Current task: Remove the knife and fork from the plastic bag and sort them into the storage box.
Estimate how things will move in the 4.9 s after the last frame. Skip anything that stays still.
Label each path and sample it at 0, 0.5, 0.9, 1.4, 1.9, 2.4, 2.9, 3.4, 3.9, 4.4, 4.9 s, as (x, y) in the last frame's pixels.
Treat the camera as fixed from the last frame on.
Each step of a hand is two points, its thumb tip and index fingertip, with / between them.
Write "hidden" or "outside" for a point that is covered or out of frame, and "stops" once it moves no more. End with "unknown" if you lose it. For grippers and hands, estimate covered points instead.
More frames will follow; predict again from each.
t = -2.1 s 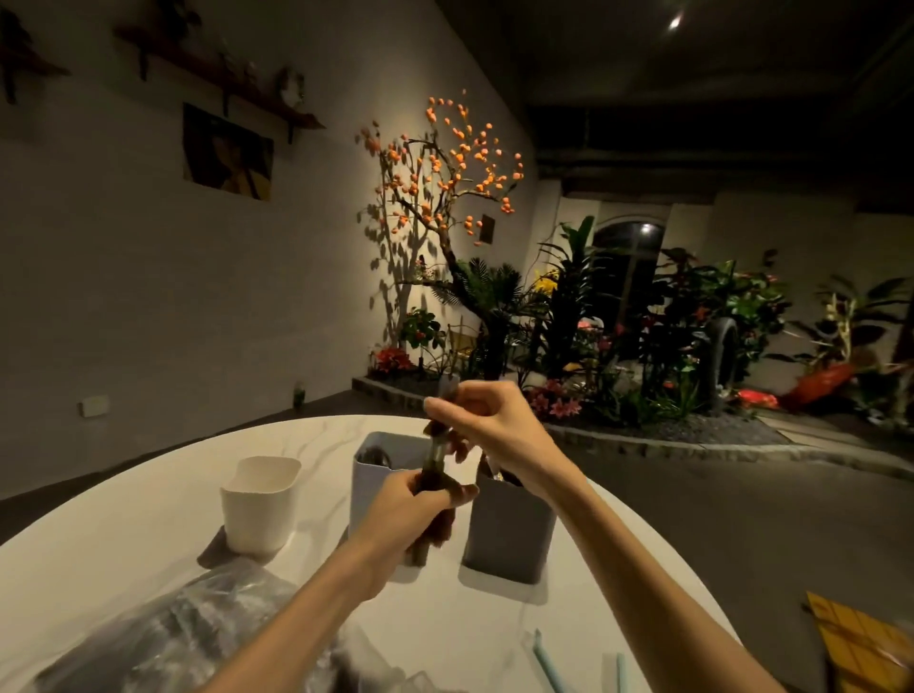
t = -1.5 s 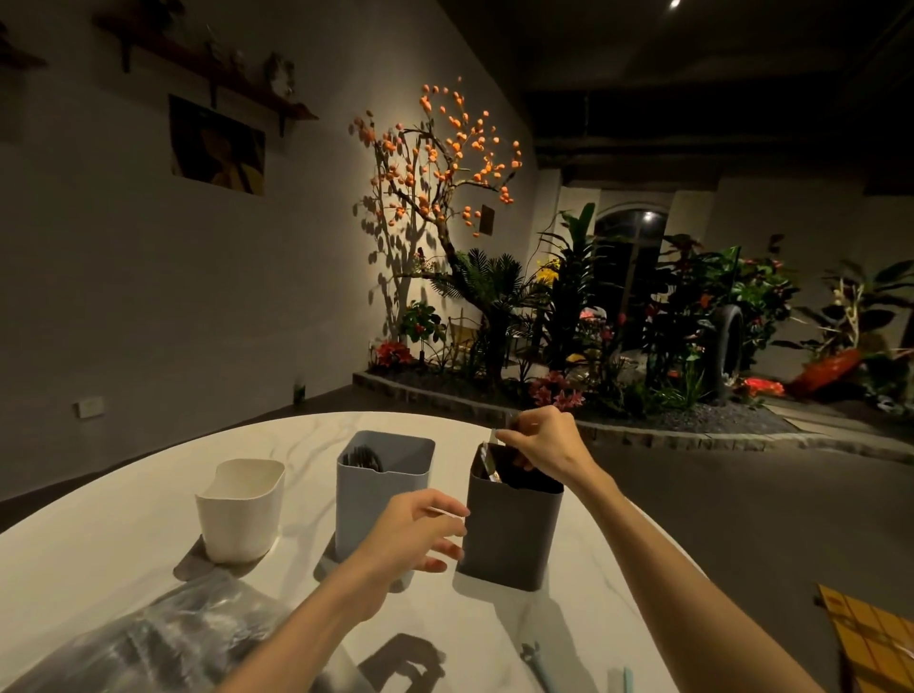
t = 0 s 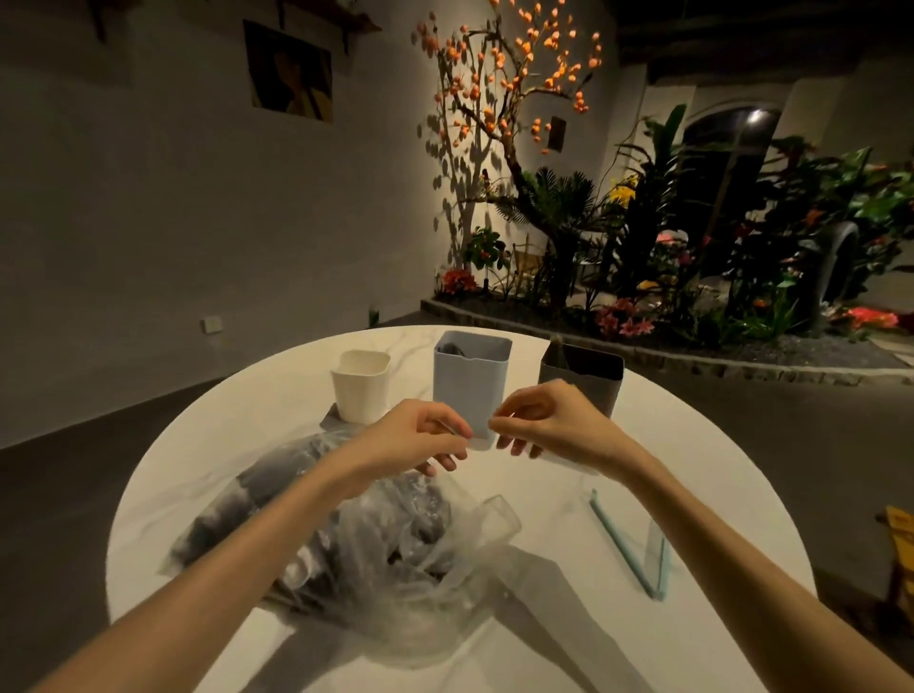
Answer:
clear plastic bag of cutlery: (350, 543) (327, 556) (330, 548) (332, 561) (337, 540) (376, 542) (353, 531) (337, 532) (334, 540) stops
bunch of dark plastic forks: hidden hidden (413, 515) (410, 537) (461, 519) (567, 445) (516, 455) (468, 485) (452, 483) (466, 491) (472, 492)
left hand: (466, 442)/(473, 438) (396, 520)/(405, 525) (389, 436)/(385, 444) (387, 420)/(402, 437) (403, 361)/(414, 384) (438, 378)/(435, 390) (505, 420)/(515, 449) (485, 442)/(503, 462) (471, 440)/(467, 460) (485, 464)/(501, 461) (490, 469)/(495, 464)
right hand: (490, 420)/(493, 424) (441, 566)/(437, 557) (426, 548)/(450, 505) (391, 549)/(411, 525) (425, 518)/(429, 521) (547, 459)/(539, 459) (490, 452)/(492, 459) (470, 463)/(459, 481) (521, 432)/(497, 447) (527, 429)/(515, 426) (489, 440)/(487, 456)

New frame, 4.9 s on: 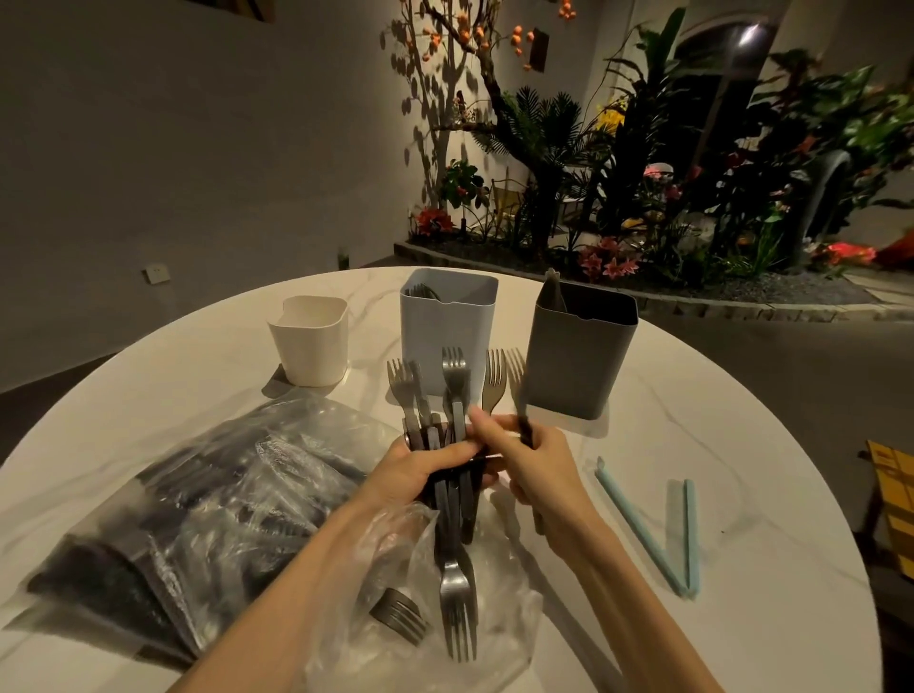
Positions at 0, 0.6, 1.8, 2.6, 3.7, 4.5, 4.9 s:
bunch of dark plastic forks: (454, 472) (458, 479) (448, 478) (461, 487) (479, 476) (479, 448) (473, 472)
left hand: (477, 443)/(482, 433) (487, 440)/(499, 457) (478, 433)/(487, 444) (489, 433)/(491, 483) (492, 445)/(507, 445) (456, 400)/(460, 403) (482, 452)/(484, 470)
right hand: (475, 405)/(473, 423) (511, 411)/(492, 434) (510, 394)/(487, 439) (448, 465)/(481, 428) (486, 406)/(478, 431) (544, 402)/(528, 421) (505, 411)/(489, 425)

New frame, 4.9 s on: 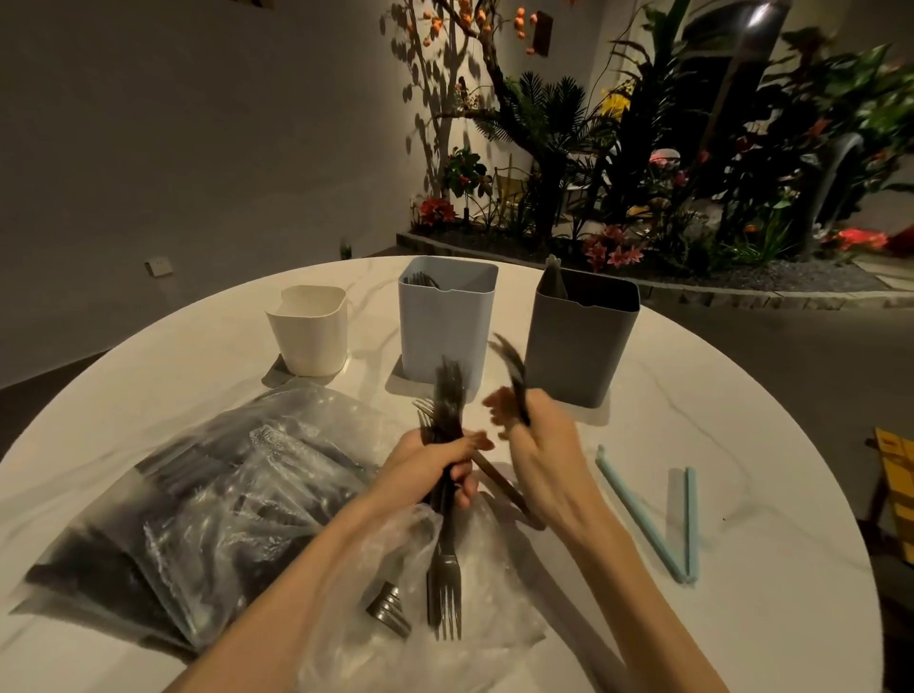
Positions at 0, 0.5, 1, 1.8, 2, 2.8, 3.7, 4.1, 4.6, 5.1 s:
bunch of dark plastic forks: (471, 460) (497, 455) (516, 447) (548, 438) (550, 434) (547, 432) (527, 456) (580, 410) (561, 416) (543, 423)
left hand: (481, 440)/(483, 458) (495, 440)/(512, 447) (494, 435)/(520, 441) (478, 412)/(500, 432) (492, 427)/(523, 452) (384, 383)/(417, 362) (384, 388)/(397, 358) (476, 435)/(486, 433) (450, 391)/(458, 399) (439, 378)/(445, 423)
right hand: (504, 399)/(488, 412) (529, 401)/(515, 410) (509, 384)/(509, 416) (525, 374)/(514, 405) (508, 384)/(526, 418) (497, 404)/(497, 417) (478, 455)/(478, 460) (548, 378)/(543, 383) (529, 376)/(520, 397) (486, 390)/(497, 413)

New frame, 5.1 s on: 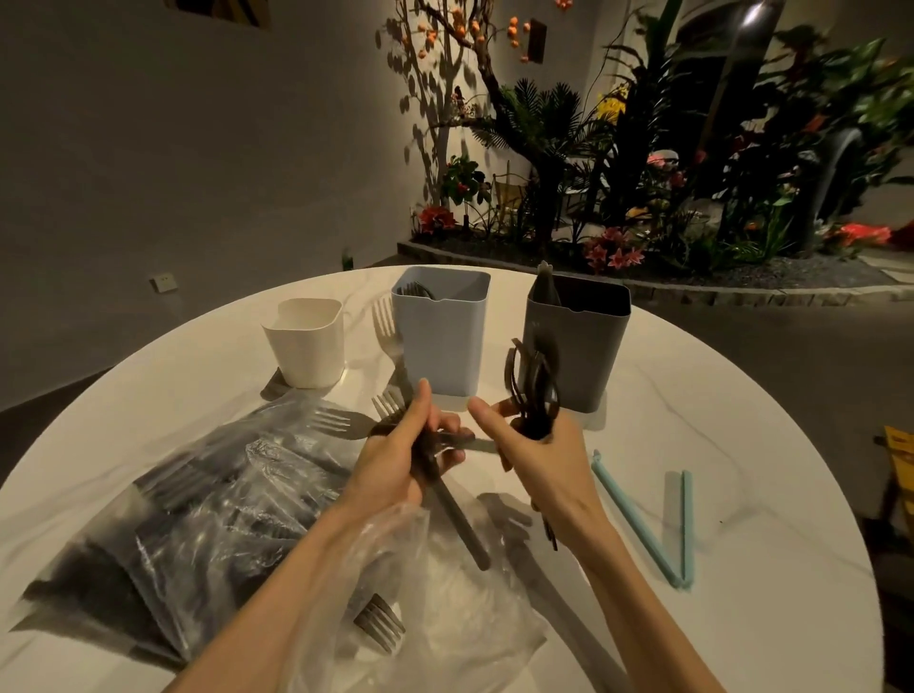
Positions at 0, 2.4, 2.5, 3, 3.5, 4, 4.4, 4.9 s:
bunch of dark plastic forks: (534, 429) (527, 435) (527, 435) (511, 418) (461, 179) (433, 253) (435, 289) (431, 288)
left hand: (431, 386)/(437, 431) (505, 501)/(503, 452) (542, 504)/(525, 451) (510, 513)/(499, 477) (502, 444)/(485, 409) (463, 423)/(461, 403) (464, 429)/(463, 412) (449, 408)/(451, 390)
right hand: (477, 397)/(488, 419) (464, 411)/(498, 408) (470, 409)/(509, 411) (447, 403)/(480, 407) (409, 150)/(426, 178) (384, 234)/(413, 250) (396, 271)/(417, 276) (451, 268)/(457, 280)

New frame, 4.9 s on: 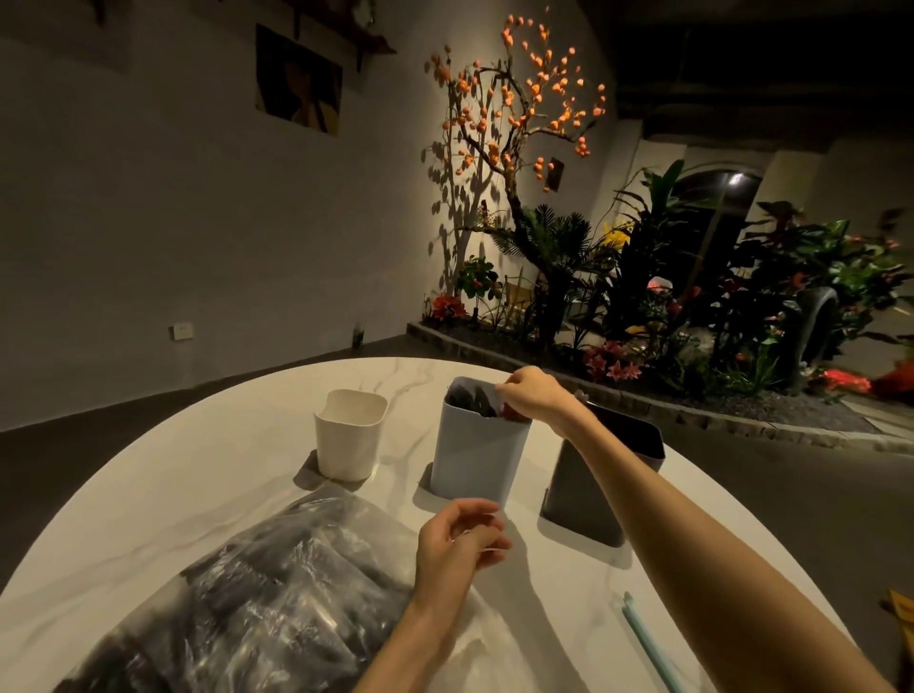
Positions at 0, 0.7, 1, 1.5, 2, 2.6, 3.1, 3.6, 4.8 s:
clear plastic bag of cutlery: (293, 604) (293, 604) (312, 619) (313, 637) (308, 629) (304, 650) (307, 661) (330, 652) (319, 687)
bunch of dark knives and a fork: hidden hidden hidden (356, 687) (370, 626) (355, 632) (361, 634) (470, 658) (482, 579)
left hand: (492, 531)/(496, 513) (453, 581)/(456, 561) outside (257, 622)/(292, 601) (253, 614)/(316, 555) (312, 621)/(328, 508) (338, 627)/(345, 506) (367, 581)/(381, 482) (487, 536)/(499, 557)
right hand: (500, 386)/(501, 397) (496, 504)/(486, 508) outside outside (334, 659)/(356, 613) (316, 665)/(351, 610) (355, 662)/(376, 623) (509, 651)/(511, 667) (524, 587)/(502, 612)

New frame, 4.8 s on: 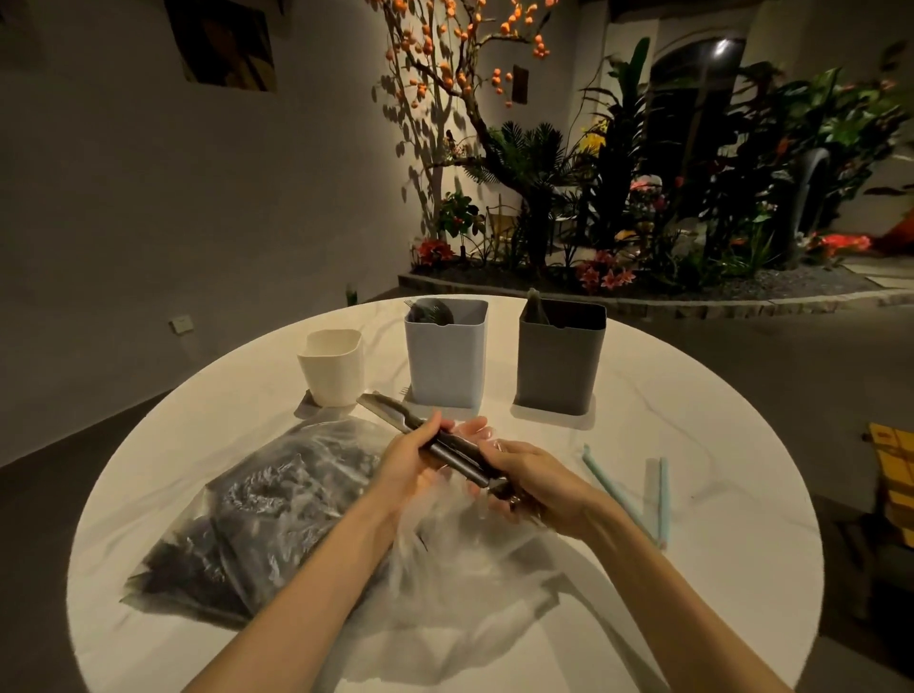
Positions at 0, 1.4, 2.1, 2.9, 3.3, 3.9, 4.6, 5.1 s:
clear plastic bag of cutlery: (336, 543) (333, 527) (333, 527) (333, 527) (333, 527) (333, 527) (333, 527) (310, 527)
bunch of dark knives and a fork: (446, 446) (445, 462) (444, 471) (451, 479) (447, 481) (445, 477) (440, 474) (350, 404)
small clear plastic utensils: (486, 464) (487, 467) (491, 447) (492, 459) (504, 429) (477, 439) (473, 448) hidden
left hand: (446, 415)/(457, 428) (478, 433)/(483, 453) (478, 437)/(488, 454) (483, 442)/(497, 451) (483, 450)/(483, 439) (477, 451)/(485, 437) (473, 438)/(476, 436) (366, 367)/(372, 370)
right hand: (478, 444)/(466, 467) (488, 426)/(467, 477) (502, 415)/(497, 433) (491, 424)/(495, 440) (529, 396)/(512, 416) (494, 433)/(492, 436) (471, 451)/(471, 441) (370, 390)/(370, 382)

